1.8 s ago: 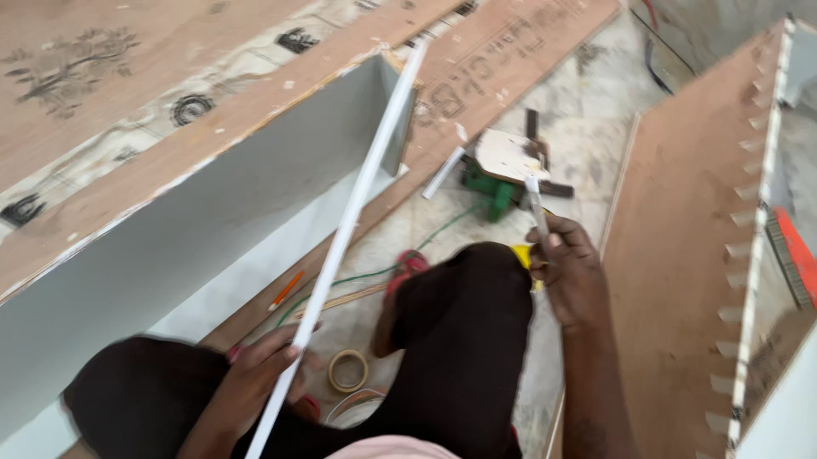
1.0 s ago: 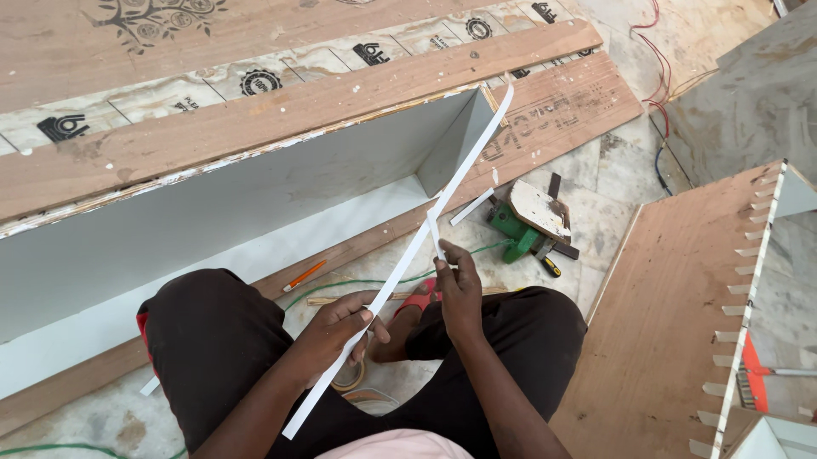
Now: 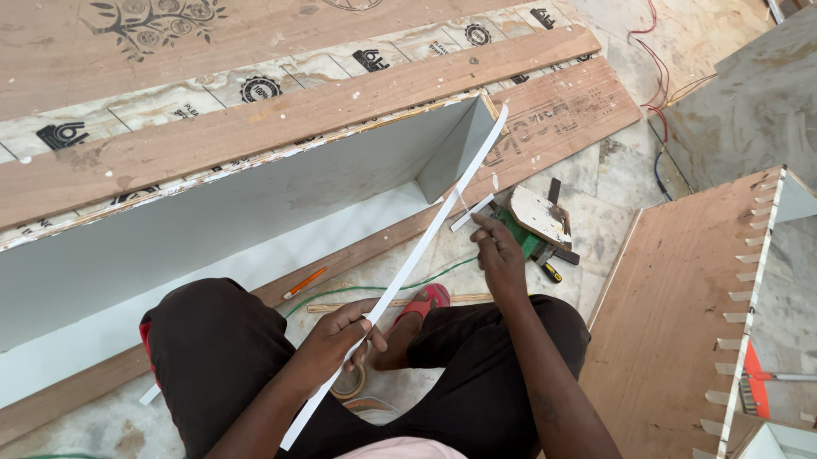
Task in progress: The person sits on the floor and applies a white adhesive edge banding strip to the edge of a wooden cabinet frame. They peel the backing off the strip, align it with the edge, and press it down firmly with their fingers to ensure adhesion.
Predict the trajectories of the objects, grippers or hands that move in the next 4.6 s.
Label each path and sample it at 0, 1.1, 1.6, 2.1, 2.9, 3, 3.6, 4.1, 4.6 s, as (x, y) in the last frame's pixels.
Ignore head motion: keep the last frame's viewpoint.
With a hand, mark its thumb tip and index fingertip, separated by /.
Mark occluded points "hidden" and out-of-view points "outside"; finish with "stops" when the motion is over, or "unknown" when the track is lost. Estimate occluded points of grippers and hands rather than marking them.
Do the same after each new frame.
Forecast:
long white edge banding strip: (403, 273) (416, 259) (410, 269) (404, 267) (406, 260) (405, 260) (403, 271) (409, 248) (401, 263)
short white glue spreader strip: (467, 209) (472, 261) (434, 244) (420, 287) (413, 263) (411, 285) (428, 248) (402, 287) (425, 253)
left hand: (368, 321)/(384, 303) (370, 320)/(385, 304) (374, 320)/(388, 303) (371, 320)/(384, 302) (372, 324)/(386, 303) (372, 324)/(385, 302) (340, 369)/(359, 344) (340, 368)/(360, 345) (337, 361)/(353, 340)
right hand: (481, 234)/(473, 218) (478, 276)/(469, 257) (451, 263)/(443, 251) (435, 313)/(426, 296) (420, 289)/(422, 270) (416, 310)/(417, 289) (447, 271)/(437, 253) (407, 316)/(405, 292) (436, 277)/(431, 255)

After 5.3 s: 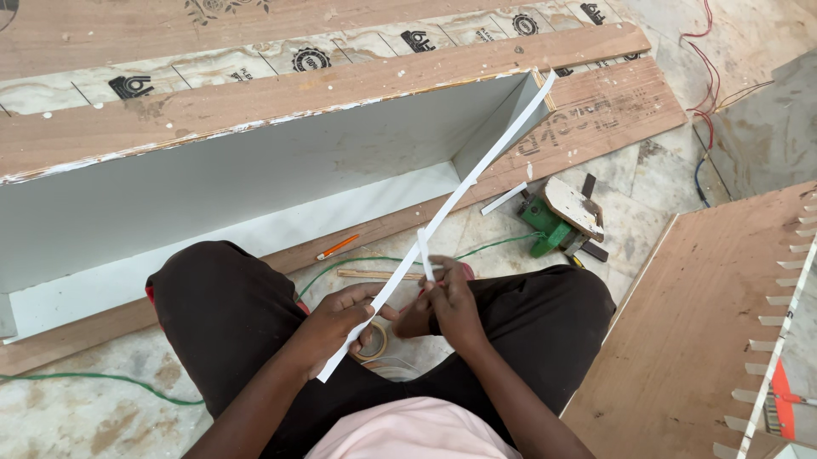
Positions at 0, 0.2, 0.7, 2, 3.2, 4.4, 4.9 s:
long white edge banding strip: (434, 224) (435, 227) (446, 213) (424, 232) (421, 239) (435, 225) (435, 222)
short white glue spreader strip: (426, 258) (430, 287) (454, 231) (425, 257) (411, 286) (400, 289) (419, 308)
left hand: (374, 306)/(390, 292) (372, 302)/(388, 290) (375, 305)/(389, 290) (353, 342)/(376, 310) (343, 351)/(365, 320) (335, 342)/(357, 313) (332, 335)/(350, 323)
right hand: (428, 284)/(429, 261) (441, 311)/(438, 287) (470, 252)/(459, 235) (448, 287)/(433, 264) (430, 314)/(416, 289) (420, 322)/(404, 292) (432, 343)/(422, 314)

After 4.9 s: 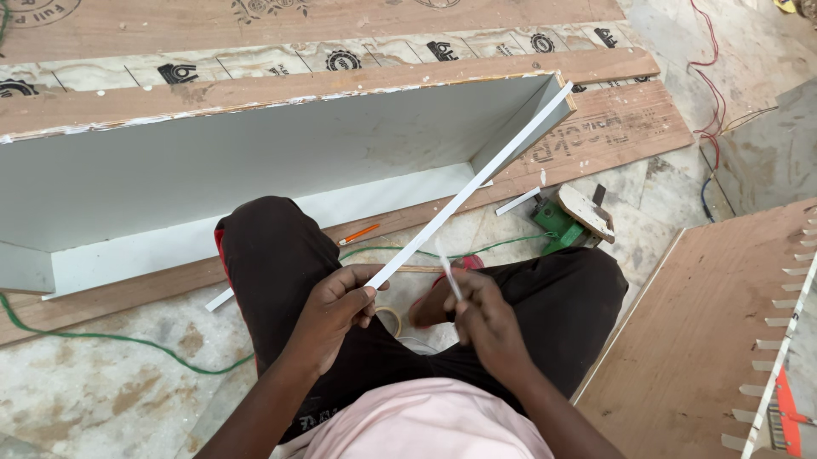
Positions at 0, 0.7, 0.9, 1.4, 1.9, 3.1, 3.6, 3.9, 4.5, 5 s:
long white edge banding strip: (468, 190) (474, 189) (466, 188) (469, 188) (466, 186) (480, 207) (475, 224) (478, 213) (459, 193) (453, 188)
short white glue spreader strip: (449, 272) (423, 264) (416, 282) (444, 254) (419, 267) (571, 172) (560, 169) (555, 172) (428, 254) (400, 264)
left hand: (372, 289)/(386, 282) (376, 290)/(392, 274) (371, 291)/(388, 267) (361, 284)/(378, 262) (362, 283)/(382, 263) (366, 318)/(380, 298) (353, 346)/(368, 328) (349, 352)/(366, 327) (327, 286)/(343, 267) (333, 285)/(345, 270)
right hand: (461, 303)/(452, 278) (428, 296)/(424, 269) (425, 313)/(421, 290) (458, 290)/(449, 260) (441, 297)/(422, 267) (570, 177)/(560, 167) (556, 171)/(548, 166) (556, 194)/(545, 183) (438, 286)/(432, 270) (410, 299)/(406, 281)

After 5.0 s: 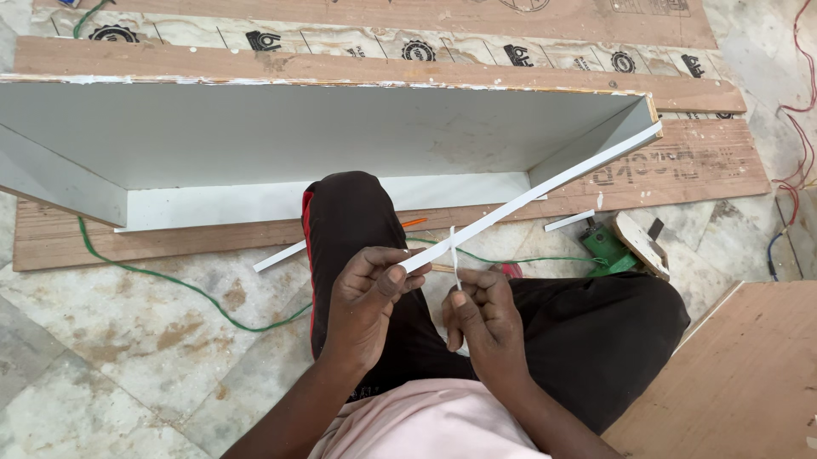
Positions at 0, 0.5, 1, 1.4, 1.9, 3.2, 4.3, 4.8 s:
short white glue spreader strip: (456, 261) (439, 279) (478, 258) (432, 276) (444, 259) (414, 275) (409, 280) (466, 262)
left hand: (395, 268)/(406, 257) (392, 253)/(402, 246) (389, 244)/(398, 236) (390, 245)/(400, 237) (395, 249)/(400, 246) (395, 255)/(405, 240) (412, 257)/(407, 237) (410, 257)/(404, 235)
right hand: (461, 296)/(458, 279) (439, 308)/(446, 288) (484, 284)/(497, 257) (443, 301)/(449, 273) (455, 283)/(460, 261) (432, 303)/(427, 282) (434, 304)/(422, 289) (466, 282)/(453, 270)

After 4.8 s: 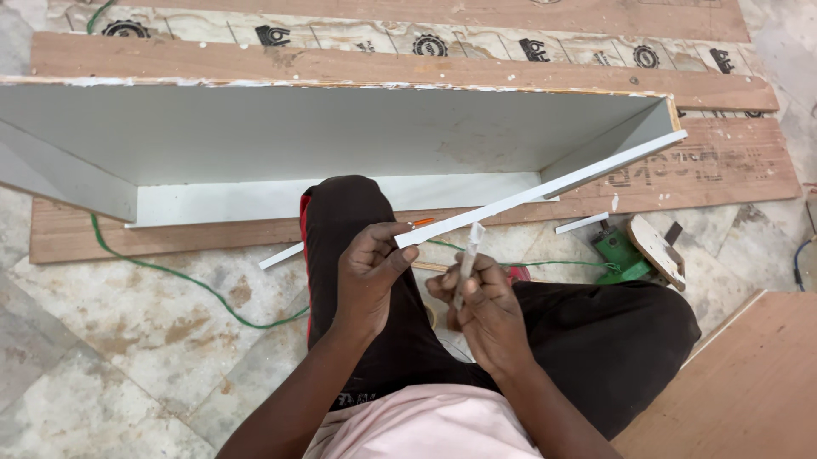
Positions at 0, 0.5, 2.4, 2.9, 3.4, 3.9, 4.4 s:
long white edge banding strip: (541, 191) (557, 194) hidden hidden (446, 190) (422, 141) (475, 58)
short white glue spreader strip: (468, 261) (447, 259) (597, 347) (615, 355) (637, 365) hidden hidden
right hand: (472, 278)/(459, 266) (438, 273)/(433, 260) (591, 358)/(594, 350) (635, 217)/(620, 207) (631, 178)/(616, 167) (709, 119)/(691, 113) outside

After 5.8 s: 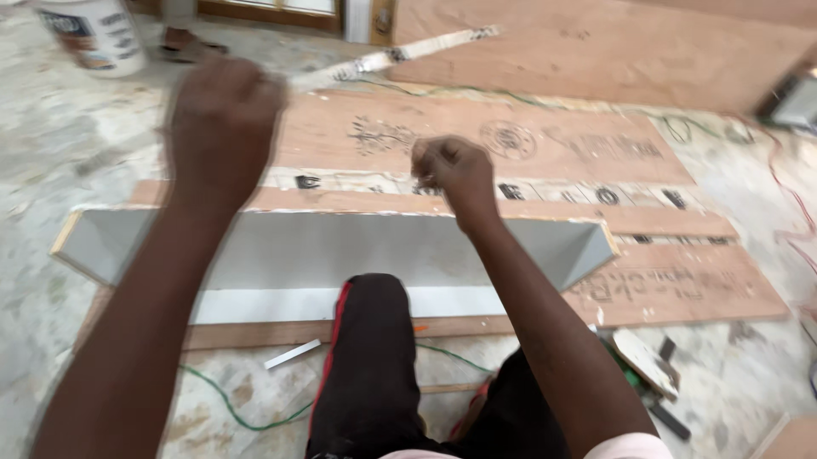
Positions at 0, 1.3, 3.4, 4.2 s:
long white edge banding strip: (291, 85) (341, 133) (403, 175) (438, 221)
right hand: (423, 150)/(422, 154) (500, 201)/(503, 182) (521, 197)/(524, 195) (563, 225)/(557, 220)

